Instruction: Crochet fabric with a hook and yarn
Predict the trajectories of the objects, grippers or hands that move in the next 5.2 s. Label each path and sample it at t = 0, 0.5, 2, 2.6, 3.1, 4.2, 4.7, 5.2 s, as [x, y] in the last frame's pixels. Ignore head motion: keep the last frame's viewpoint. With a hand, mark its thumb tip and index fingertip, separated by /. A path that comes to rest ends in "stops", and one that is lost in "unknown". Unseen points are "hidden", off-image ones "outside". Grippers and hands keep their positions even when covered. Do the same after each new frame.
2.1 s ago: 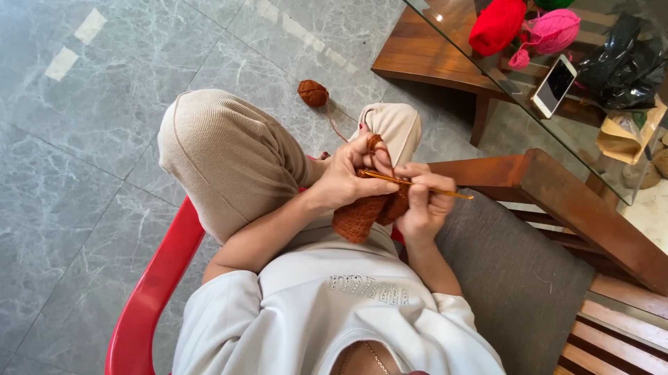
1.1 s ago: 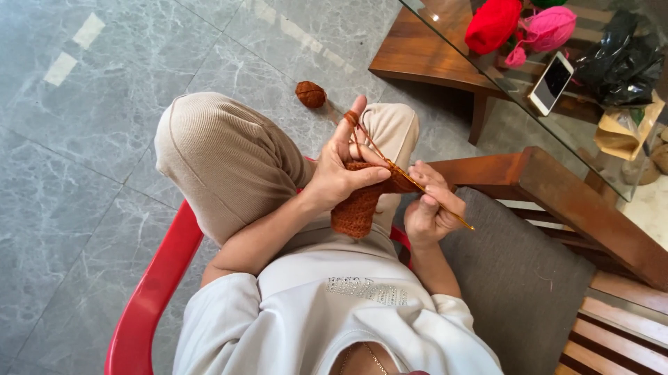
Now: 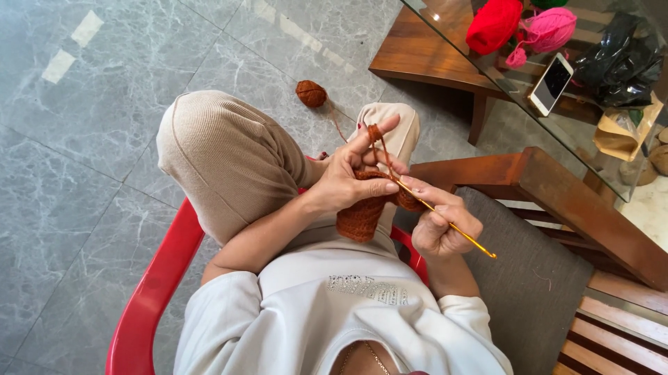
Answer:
gold crochet hook: [443, 217] [454, 197] [429, 180] [429, 167] [450, 178] [439, 161] [430, 161] [447, 170]
rust-brown crocheted fabric: [367, 209] [353, 222] [364, 202] [365, 203] [396, 214] [366, 209] [362, 206] [361, 208]
left hand: [399, 192]/[396, 119] [385, 212]/[414, 165] [397, 186]/[380, 113] [390, 186]/[377, 114] [373, 160]/[361, 163] [394, 188]/[400, 142] [390, 178]/[394, 141] [386, 183]/[392, 153]
right hand: [440, 221]/[439, 210] [458, 204]/[446, 197] [443, 181]/[427, 178] [417, 159]/[414, 162] [442, 176]/[436, 181] [440, 158]/[432, 156] [429, 156]/[424, 160] [436, 165]/[432, 168]

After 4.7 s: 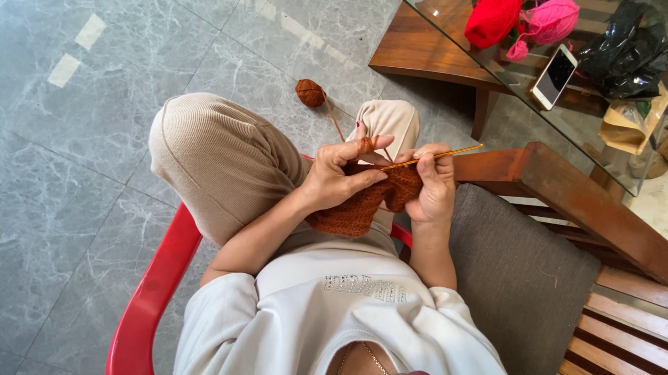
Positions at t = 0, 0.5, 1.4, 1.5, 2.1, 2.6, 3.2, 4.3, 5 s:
gold crochet hook: [430, 157] [447, 167] [419, 199] [434, 206] [418, 175] [411, 185] [406, 184] [442, 180] [401, 189]
rust-brown crocheted fabric: [361, 204] [360, 206] [352, 208] [356, 206] [359, 209] [358, 208] [350, 209] [366, 218] [360, 201]
left hand: [389, 176]/[392, 138] [385, 180]/[390, 150] [386, 182]/[389, 143] [382, 176]/[381, 141] [385, 177]/[382, 152] [391, 174]/[358, 95] [385, 177]/[356, 100] [382, 189]/[391, 133] [386, 176]/[378, 117]
right hand: [429, 153]/[424, 156] [435, 162]/[431, 164] [404, 186]/[399, 189] [416, 198]/[414, 191] [409, 172]/[407, 172] [400, 181]/[405, 176] [396, 181]/[395, 177] [444, 176]/[440, 173] [388, 186]/[390, 182]

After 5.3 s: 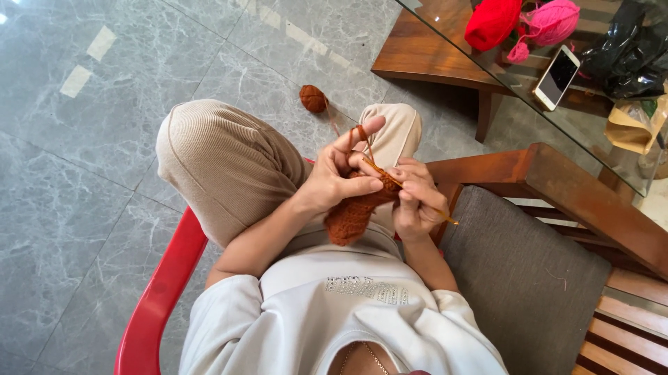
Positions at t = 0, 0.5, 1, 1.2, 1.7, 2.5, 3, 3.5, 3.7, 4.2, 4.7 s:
gold crochet hook: [409, 191] [432, 208] [441, 211] [448, 209] [436, 220] [445, 190] [443, 218] [435, 182] [417, 172] [440, 159] [460, 157]
rust-brown crocheted fabric: [357, 210] [351, 207] [352, 217] [349, 223] [347, 212] [349, 224] [350, 226] [351, 211] [357, 207] [373, 198] [410, 207]
left hand: [384, 191]/[380, 121] [379, 185]/[380, 127] [376, 186]/[395, 139] [373, 199]/[399, 162] [388, 192]/[388, 144] [373, 199]/[391, 162] [373, 197]/[390, 163] [384, 189]/[389, 161] [383, 183]/[381, 145] [383, 184]/[383, 132] [379, 173]/[350, 172]
right hand: [406, 196]/[403, 188] [430, 212]/[427, 200] [436, 217]/[430, 207] [447, 215]/[437, 207] [424, 225]/[422, 214] [446, 195]/[439, 185] [430, 226]/[426, 214] [435, 182]/[431, 180] [421, 169]/[415, 170] [444, 151]/[440, 156] [465, 151]/[460, 159]

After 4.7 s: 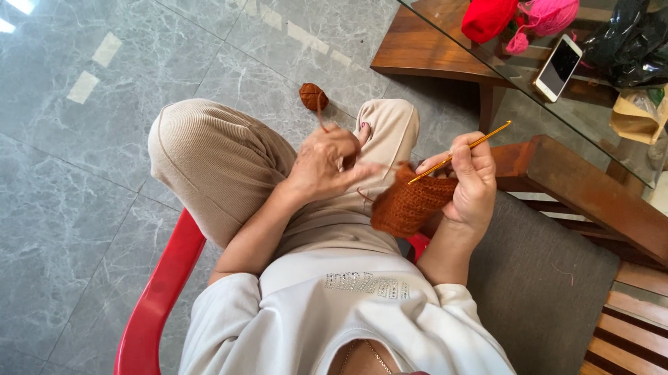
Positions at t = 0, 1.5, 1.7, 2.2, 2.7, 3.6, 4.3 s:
gold crochet hook: [460, 152] [433, 160] [407, 182] [424, 151] [440, 164] [401, 198] [438, 181]
rust-brown crocheted fabric: [410, 203] [360, 204] stops
left hand: [378, 170]/[349, 169] [388, 187]/[369, 110] [384, 171]/[366, 113] [385, 182]/[382, 130] [380, 179]/[380, 141] [372, 162]/[372, 132] [374, 174]/[372, 150]
right hand: [465, 145]/[460, 154] [433, 159]/[434, 160] [394, 171]/[397, 172] [431, 146]/[426, 145] [441, 160]/[440, 160] [387, 188]/[383, 181] [432, 177]/[431, 183]

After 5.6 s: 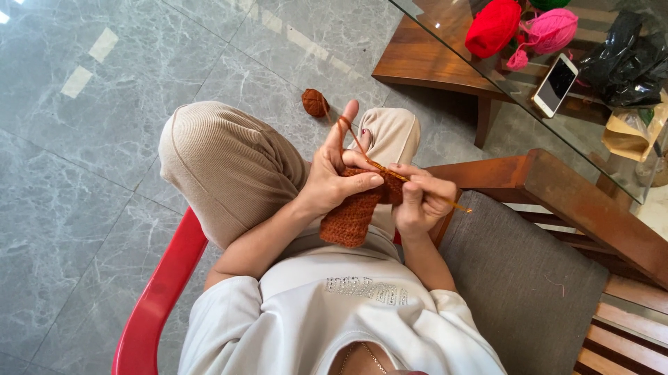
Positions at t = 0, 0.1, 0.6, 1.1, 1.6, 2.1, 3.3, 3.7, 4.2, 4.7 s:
gold crochet hook: [422, 187] [429, 188] [431, 202] [440, 180] [415, 186] [395, 184] [447, 202] [439, 176] [445, 161] [403, 189]
rust-brown crocheted fabric: [356, 210] [356, 210] [358, 209] [361, 218] [364, 203] [359, 213] [351, 218] [355, 208] [374, 205] [361, 202]
left hand: [384, 180]/[351, 103] [384, 180]/[352, 103] [380, 177]/[363, 108] [377, 189]/[380, 131] [386, 176]/[369, 113] [384, 183]/[373, 123] [373, 188]/[390, 150] [383, 186]/[385, 149] [387, 187]/[384, 138] [382, 172]/[373, 118]
right hand: [410, 185]/[410, 183] [421, 186]/[419, 187] [417, 197]/[422, 195] [435, 176]/[435, 178] [406, 181]/[408, 181] [386, 189]/[384, 188] [436, 204]/[434, 199] [437, 175]/[434, 177] [442, 157]/[440, 163] [385, 175]/[393, 177]

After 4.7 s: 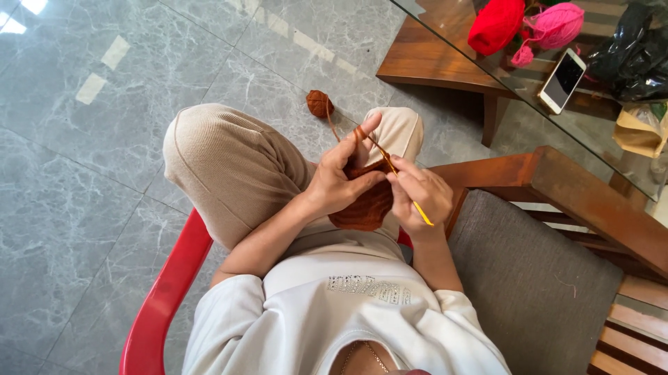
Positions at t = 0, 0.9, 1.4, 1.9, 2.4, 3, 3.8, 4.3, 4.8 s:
gold crochet hook: [405, 187] [437, 173] [444, 186] [397, 200] [439, 198] [421, 181] [410, 182] [426, 188] [437, 203]
rust-brown crocheted fabric: [363, 201] [361, 215] [360, 216] [362, 204] [359, 208] [359, 210] [360, 199] stops
left hand: [383, 172]/[373, 117] [386, 197]/[397, 161] [379, 192]/[390, 168] [385, 176]/[374, 127] [381, 182]/[389, 153] [385, 195]/[374, 169] [388, 176]/[358, 108] [387, 183]/[363, 108] [384, 186]/[379, 121]
right hand: [387, 174]/[395, 176] [443, 169]/[439, 172] [435, 183]/[438, 184] [381, 193]/[391, 194] [426, 195]/[431, 197] [411, 175]/[418, 177] [396, 175]/[403, 177] [421, 190]/[422, 186] [428, 198]/[428, 195]

